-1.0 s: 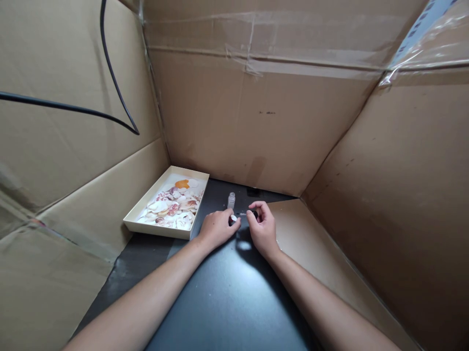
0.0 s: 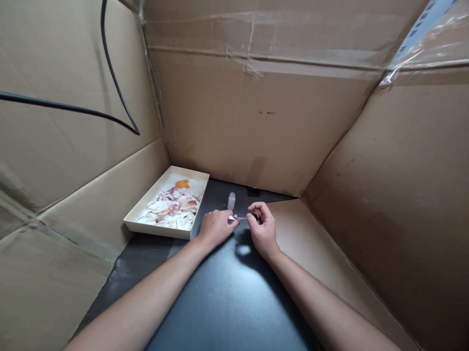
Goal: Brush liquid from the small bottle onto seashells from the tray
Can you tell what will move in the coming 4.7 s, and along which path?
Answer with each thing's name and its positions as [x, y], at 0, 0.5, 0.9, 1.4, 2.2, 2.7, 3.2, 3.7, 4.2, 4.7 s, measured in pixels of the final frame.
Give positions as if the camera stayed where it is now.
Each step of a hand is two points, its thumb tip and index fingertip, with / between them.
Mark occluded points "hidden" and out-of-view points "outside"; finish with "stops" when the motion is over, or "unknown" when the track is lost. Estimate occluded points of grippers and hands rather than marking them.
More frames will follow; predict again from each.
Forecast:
left hand: [235, 219]/[231, 222] [236, 219]/[232, 220] [240, 220]/[236, 222] [239, 218]/[242, 214] [236, 219]/[235, 213] stops

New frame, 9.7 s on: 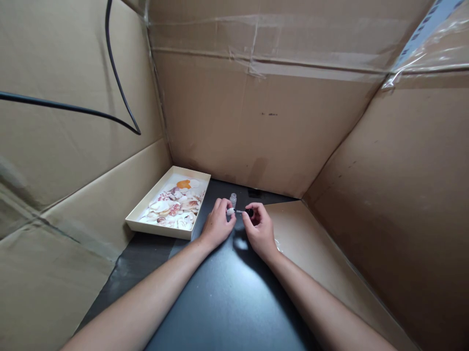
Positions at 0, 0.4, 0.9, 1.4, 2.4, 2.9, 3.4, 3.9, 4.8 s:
black bottle cap with applicator brush: [248, 212] [250, 211] [248, 211] [246, 211] [251, 216] [249, 218] [255, 210] [253, 193] [236, 189]
small white seashell: [231, 212] [230, 211] [231, 211] [232, 212] [236, 220] [235, 221] [207, 209] [188, 218] hidden
left hand: [232, 214]/[232, 211] [232, 214]/[231, 209] [233, 213]/[234, 208] [236, 214]/[235, 212] [241, 221]/[235, 219] [241, 222]/[234, 219] [209, 210]/[210, 208] [190, 217]/[193, 217] [195, 220]/[194, 227]
right hand: [245, 213]/[247, 209] [246, 213]/[248, 209] [244, 213]/[247, 209] [244, 213]/[247, 209] [248, 217]/[248, 214] [247, 218]/[248, 215] [255, 210]/[255, 208] [251, 194]/[251, 191] [234, 191]/[231, 184]

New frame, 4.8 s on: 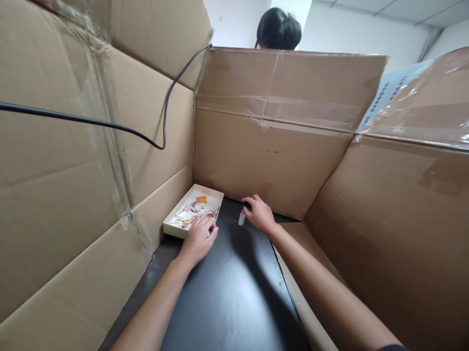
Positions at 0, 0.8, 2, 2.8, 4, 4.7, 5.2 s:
left hand: [216, 227]/[214, 233] [211, 231]/[210, 235] [205, 226]/[204, 230] [193, 221]/[197, 222] [188, 228]/[190, 230] [191, 221]/[196, 221] [192, 228]/[198, 226]
right hand: [245, 207]/[242, 201] [243, 213]/[241, 209] [243, 213]/[239, 208] [244, 213]/[241, 207] [263, 208]/[261, 205] [254, 224]/[250, 220] [253, 229]/[248, 224]

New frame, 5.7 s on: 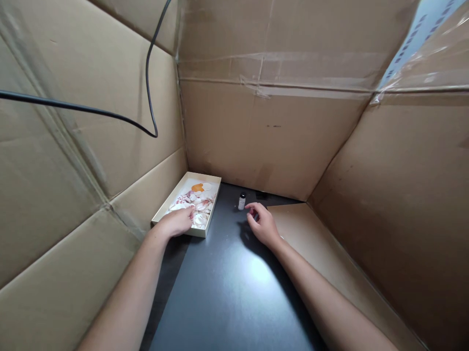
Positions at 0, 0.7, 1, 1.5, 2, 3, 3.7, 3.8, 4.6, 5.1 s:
black bottle cap with applicator brush: [243, 196] [243, 196] [243, 196] [243, 196] [246, 191] [254, 184] [260, 216] [261, 216] [263, 219] [259, 221]
right hand: [250, 215]/[245, 210] [255, 212]/[250, 208] [266, 203]/[262, 200] [252, 193]/[249, 189] [245, 192]/[244, 189] [255, 186]/[254, 181] [261, 214]/[262, 211] [263, 215]/[264, 213] [264, 220]/[264, 216] [259, 223]/[259, 219]

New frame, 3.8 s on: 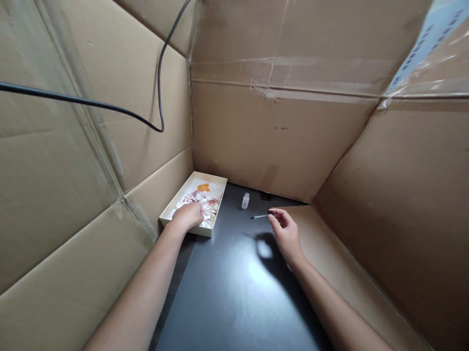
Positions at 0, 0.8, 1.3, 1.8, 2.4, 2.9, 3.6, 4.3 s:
black bottle cap with applicator brush: [267, 214] [269, 218] [265, 220] [265, 220] [265, 219] [263, 221] stops
small white seashell: hidden [243, 214] [246, 221] stops
left hand: [199, 221]/[201, 220] [248, 214]/[243, 218] [251, 221]/[246, 221] [251, 222]/[248, 221] [252, 223]/[250, 222] stops
right hand: [270, 214]/[270, 212] [271, 218]/[271, 215] [266, 221]/[265, 218] [265, 223]/[264, 218] stops

